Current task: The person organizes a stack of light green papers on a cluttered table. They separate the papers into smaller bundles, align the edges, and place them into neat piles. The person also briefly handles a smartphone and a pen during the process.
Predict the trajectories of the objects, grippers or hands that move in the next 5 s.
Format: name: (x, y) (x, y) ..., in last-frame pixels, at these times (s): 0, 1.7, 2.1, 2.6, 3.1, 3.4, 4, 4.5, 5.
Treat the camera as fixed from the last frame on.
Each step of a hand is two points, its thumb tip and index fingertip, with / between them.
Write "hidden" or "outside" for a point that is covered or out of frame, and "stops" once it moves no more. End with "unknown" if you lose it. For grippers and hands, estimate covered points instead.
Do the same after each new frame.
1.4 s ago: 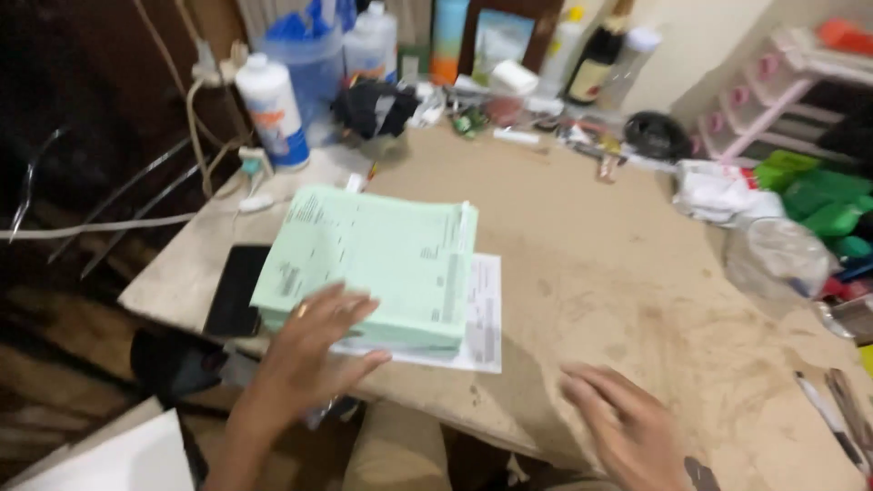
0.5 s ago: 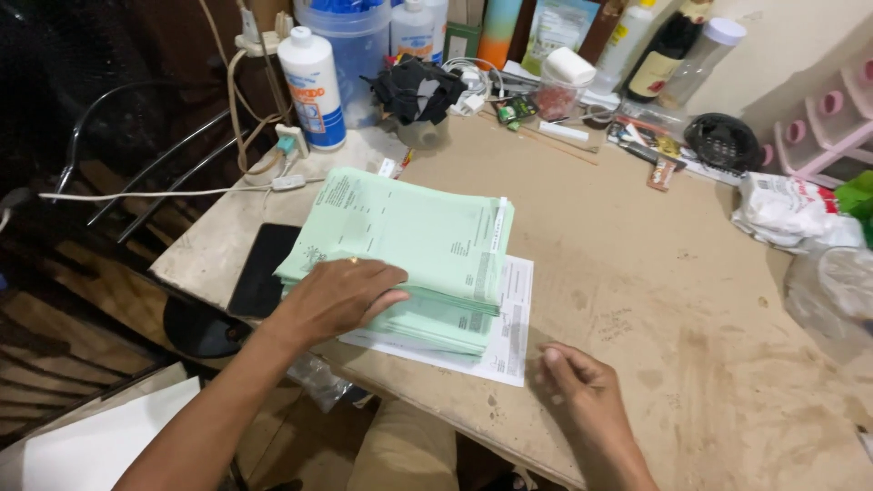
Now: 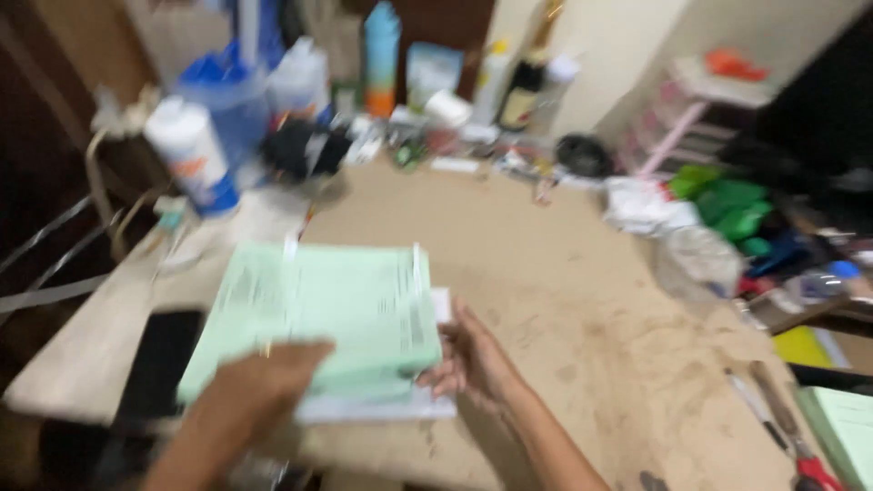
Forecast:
thick stack of light green papers: (316, 325) (319, 326) (319, 326) (319, 326) (319, 326) (319, 326) (309, 321) (305, 310) (302, 314)
thin bundle of green papers with white tab: (316, 311) (326, 316) (326, 316) (325, 307) (373, 314) (572, 352) (589, 373) stops
left hand: (301, 377)/(329, 342) (312, 190)/(316, 176) (341, 411)/(350, 328) (336, 384)/(346, 356) (372, 459)/(375, 448) (232, 366)/(162, 336) (248, 297)/(241, 317) (256, 300)/(222, 322) (247, 302)/(218, 324)
right hand: (461, 305)/(424, 331) outside (513, 362)/(498, 352) (423, 306)/(419, 318) (455, 311)/(447, 303) (632, 361)/(628, 369) (541, 346)/(532, 321) (407, 308)/(401, 339) (371, 273)/(389, 311)

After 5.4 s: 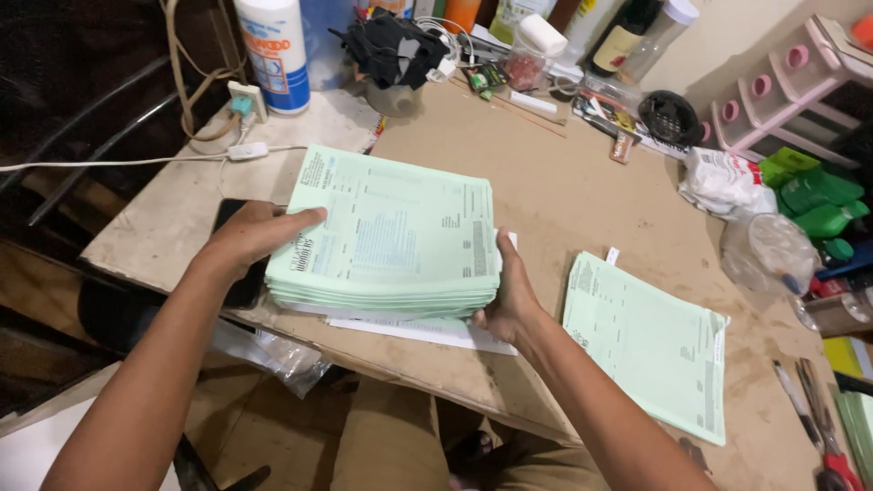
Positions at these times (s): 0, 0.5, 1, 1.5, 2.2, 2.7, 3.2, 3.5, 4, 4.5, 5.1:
thick stack of light green papers: (387, 232) (380, 230) (377, 229) (378, 227) (376, 231) (389, 239) (439, 263) (458, 270) (513, 284) (524, 298) (513, 288)
left hand: (335, 213)/(302, 232) (335, 213)/(306, 232) (327, 211)/(300, 231) (325, 216)/(299, 233) (313, 214)/(310, 229) (339, 221)/(306, 232) (371, 245)/(334, 245) (387, 261)/(338, 269) (443, 288)/(383, 284) (463, 288)/(392, 281) (446, 284)/(433, 273)
right hand: (500, 225)/(462, 265) (488, 200)/(465, 231) (490, 218)/(483, 242) (502, 221)/(452, 243) (490, 232)/(495, 252) (452, 213)/(452, 235) (510, 244)/(494, 252) (528, 254)/(510, 261) (582, 277)/(561, 273) (590, 293)/(568, 297) (572, 296)/(558, 293)

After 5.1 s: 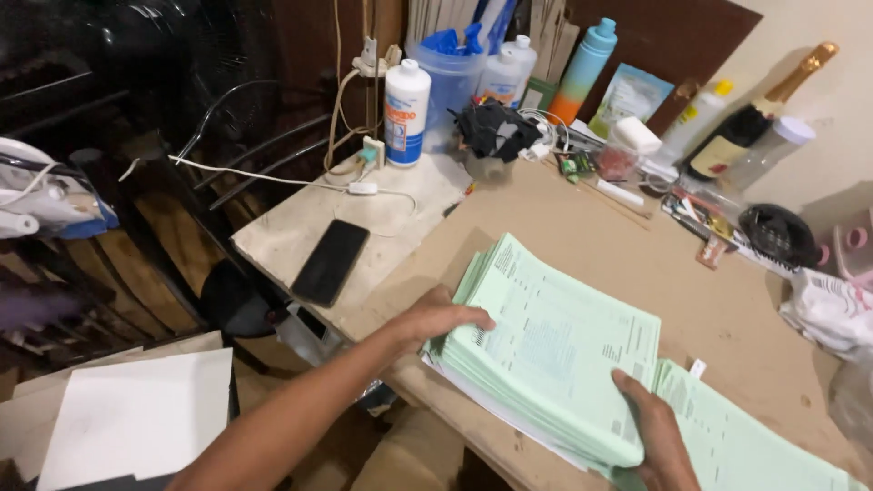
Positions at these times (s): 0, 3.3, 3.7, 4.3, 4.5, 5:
thick stack of light green papers: (554, 348) (458, 242) stops
thin bundle of green papers with white tab: (743, 443) (721, 427) (746, 471) (726, 432) (681, 433) (701, 439)
left hand: (489, 323)/(483, 315) (638, 450)/(632, 397) (628, 429)/(610, 367) (614, 388)/(608, 357) (610, 393)/(592, 336) (599, 350)/(601, 334)

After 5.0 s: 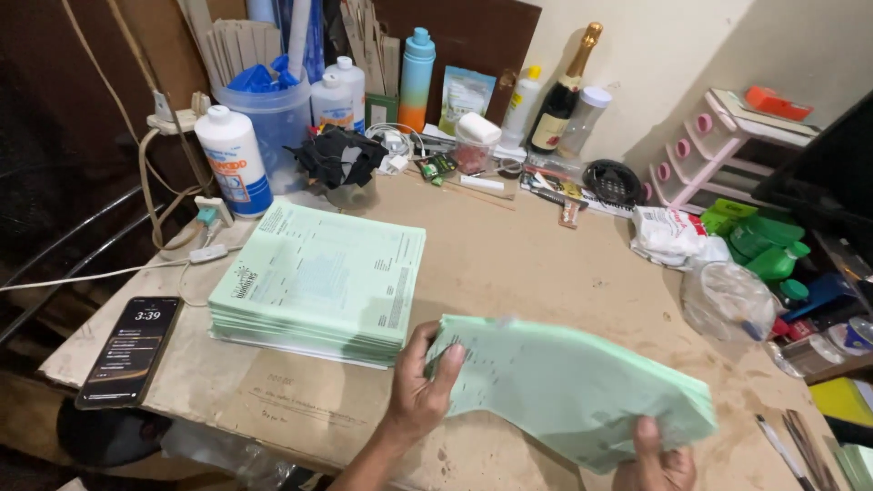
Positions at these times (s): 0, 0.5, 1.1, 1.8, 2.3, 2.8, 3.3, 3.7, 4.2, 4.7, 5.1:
thin bundle of green papers with white tab: (570, 389) (512, 394) (501, 394) (503, 384) (502, 384) (517, 393) (553, 398) (578, 387) (560, 388) (548, 367) (542, 413)
left hand: (454, 348)/(458, 329) (434, 373)/(431, 358) (431, 374)/(418, 352) (434, 370)/(424, 343) (435, 369)/(427, 343) (440, 374)/(425, 312) (454, 377)/(440, 316) (449, 356)/(449, 315) (425, 359)/(445, 326) (441, 359)/(460, 313) (460, 377)/(457, 348)
right hand: (644, 418)/(651, 400) (643, 442)/(643, 429) (636, 473)/(656, 471) (638, 438)/(636, 416) (623, 451)/(622, 427) (609, 446)/(625, 415) (634, 444)/(644, 415) (663, 432)/(679, 402) (667, 416)/(674, 395) (646, 380)/(641, 380) (611, 388)/(621, 387)

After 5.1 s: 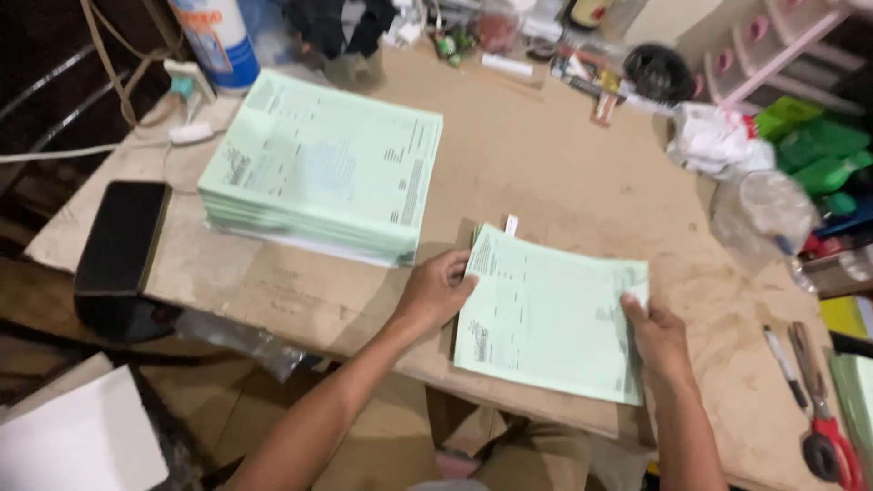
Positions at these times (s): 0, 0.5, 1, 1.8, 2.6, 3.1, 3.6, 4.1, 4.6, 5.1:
few light green sheets with white label: hidden hidden (552, 305) (557, 303) (563, 296) (567, 292) outside outside (572, 309) (560, 307)
left hand: (475, 279)/(472, 249) (482, 264)/(482, 257) (477, 291)/(481, 259) (487, 303)/(482, 240) (486, 295)/(490, 252) (503, 260)/(520, 258) (484, 378)/(486, 336) (486, 377)/(487, 318) (491, 385)/(462, 286) (504, 351)/(461, 271)

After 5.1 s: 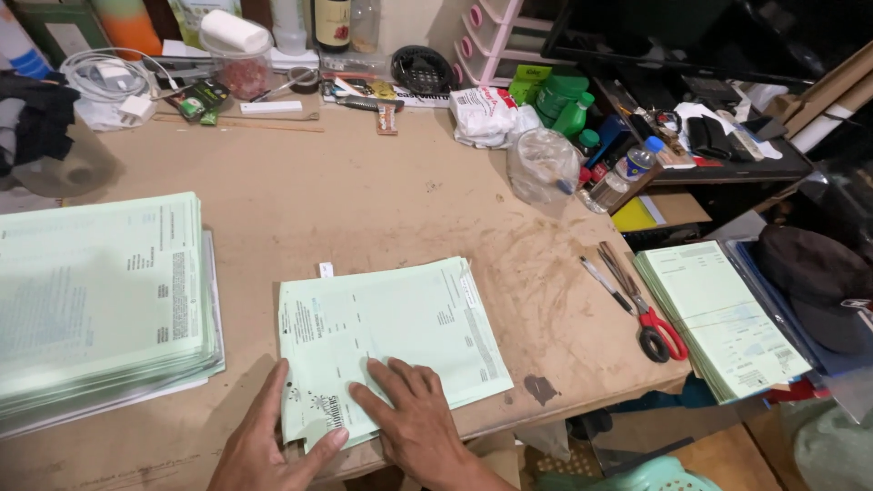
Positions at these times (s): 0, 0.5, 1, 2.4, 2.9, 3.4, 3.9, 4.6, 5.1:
few light green sheets with white label: (393, 348) (391, 352) (396, 353) (377, 368) stops
left hand: (344, 431)/(276, 362) (332, 406)/(284, 349) (325, 399)/(286, 351) (334, 426)/(301, 358) (336, 425)/(340, 382) (336, 425)/(340, 383) unknown
right hand: (378, 414)/(357, 386) (483, 337)/(491, 303) (481, 315)/(481, 298) (480, 421)/(473, 422) (485, 417)/(474, 419) stops

